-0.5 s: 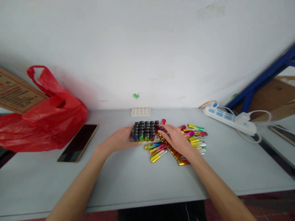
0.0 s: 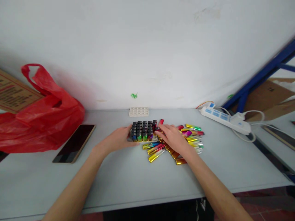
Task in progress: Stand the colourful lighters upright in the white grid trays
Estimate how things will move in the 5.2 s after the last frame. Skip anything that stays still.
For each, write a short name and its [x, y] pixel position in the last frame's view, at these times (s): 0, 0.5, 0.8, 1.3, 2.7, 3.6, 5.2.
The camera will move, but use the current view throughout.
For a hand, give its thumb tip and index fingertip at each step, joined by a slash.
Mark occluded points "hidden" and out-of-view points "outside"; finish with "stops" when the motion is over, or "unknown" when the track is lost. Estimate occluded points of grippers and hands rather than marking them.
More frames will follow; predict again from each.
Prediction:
red and gold lighter: [161, 123] [161, 123] [162, 125] [169, 118] [170, 127] [159, 132] [156, 128]
magenta and gold lighter: [182, 161] [182, 161] [182, 161] [182, 161] [182, 161] [182, 161] [181, 121]
right hand: [155, 132]/[156, 131] [166, 124]/[159, 118] [164, 125]/[160, 124] [168, 120]/[167, 118] [163, 124]/[168, 131] [156, 136]/[156, 136] [185, 118]/[181, 119]

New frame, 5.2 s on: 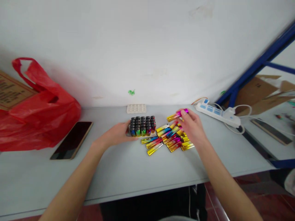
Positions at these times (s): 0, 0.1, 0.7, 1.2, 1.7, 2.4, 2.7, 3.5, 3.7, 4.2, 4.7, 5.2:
white grid tray full of lighters: hidden [142, 131] [142, 128] [142, 127] [142, 127] [143, 127] [143, 127] [144, 126] [143, 127] [141, 124] [144, 116] [144, 116]
white grid tray: [136, 109] [136, 109] [136, 109] [136, 109] [136, 109] [136, 109] [136, 109] [136, 109] [140, 110] [160, 111] [142, 132] [143, 131]
magenta and gold lighter: [177, 115] [173, 109] [167, 123] [166, 126] [165, 121] [160, 126] [159, 126] [154, 125] [154, 125] hidden hidden hidden
right hand: [181, 111]/[177, 114] [176, 103]/[173, 107] [164, 113]/[167, 128] [165, 116]/[169, 131] [164, 116]/[162, 127] [155, 125]/[154, 125] [154, 126]/[153, 128] unknown

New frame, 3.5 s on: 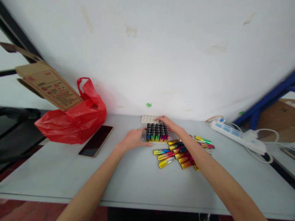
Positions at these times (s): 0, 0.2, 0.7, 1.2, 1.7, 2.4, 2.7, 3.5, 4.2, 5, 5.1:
white grid tray full of lighters: [157, 137] [157, 138] [155, 134] [158, 127] stops
white grid tray: [150, 119] [154, 121] [174, 124] [156, 142] [156, 141] [157, 142] stops
blue and gold lighter: hidden hidden [180, 149] [180, 149] [180, 149] [180, 149] [182, 129] [177, 133] [171, 133] [159, 133] [159, 133]
left hand: [153, 146]/[147, 131] [153, 144]/[147, 131] [152, 139]/[145, 130] [155, 133]/[149, 125] [153, 134]/[146, 130] [150, 151]/[152, 137] [152, 152]/[154, 137] [154, 152]/[151, 140] [154, 152]/[152, 138] [155, 148]/[153, 136] [155, 148]/[154, 136]

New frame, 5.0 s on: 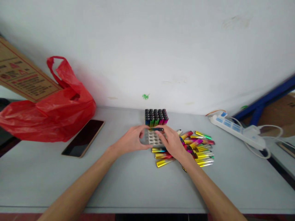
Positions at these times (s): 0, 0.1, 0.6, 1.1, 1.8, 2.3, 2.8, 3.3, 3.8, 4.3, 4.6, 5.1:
blue and gold lighter: [157, 130] [157, 129] [157, 126] [151, 127] stops
magenta and gold lighter: hidden hidden hidden hidden [195, 140] [195, 124] [183, 127] [171, 131] [168, 132] [167, 132] [162, 132] [157, 131]
right hand: [157, 131]/[154, 128] [156, 131]/[153, 129] [153, 129]/[153, 129] [173, 127]/[166, 125] [199, 144]/[193, 140] [195, 124]/[193, 122] unknown

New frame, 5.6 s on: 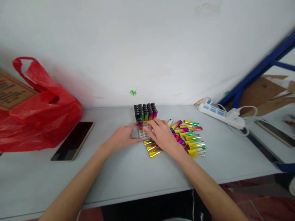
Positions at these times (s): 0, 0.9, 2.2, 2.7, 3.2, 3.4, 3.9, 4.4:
white grid tray: [145, 132] [151, 129] [147, 131] [147, 131] [146, 132] [146, 132] [145, 133] [147, 128]
silver and gold lighter: [197, 154] [193, 157] [151, 129] [152, 129] [151, 129] [152, 126] [149, 127] [143, 129]
right hand: [145, 128]/[147, 128] [202, 162]/[197, 155] [147, 119]/[152, 134] [149, 120]/[154, 134] [150, 120]/[151, 135] [147, 121]/[145, 129] [143, 127]/[144, 128] [140, 130]/[147, 134]

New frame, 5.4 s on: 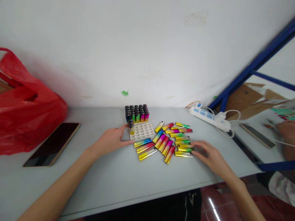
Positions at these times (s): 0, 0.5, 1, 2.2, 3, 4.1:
silver and gold lighter: [186, 146] [197, 137] [144, 125] [146, 130] [137, 133] [133, 135]
right hand: [193, 151]/[191, 146] [200, 130]/[196, 130] [140, 118]/[143, 132] [147, 122]/[144, 135] [134, 134]/[132, 133] [189, 160]/[188, 151]

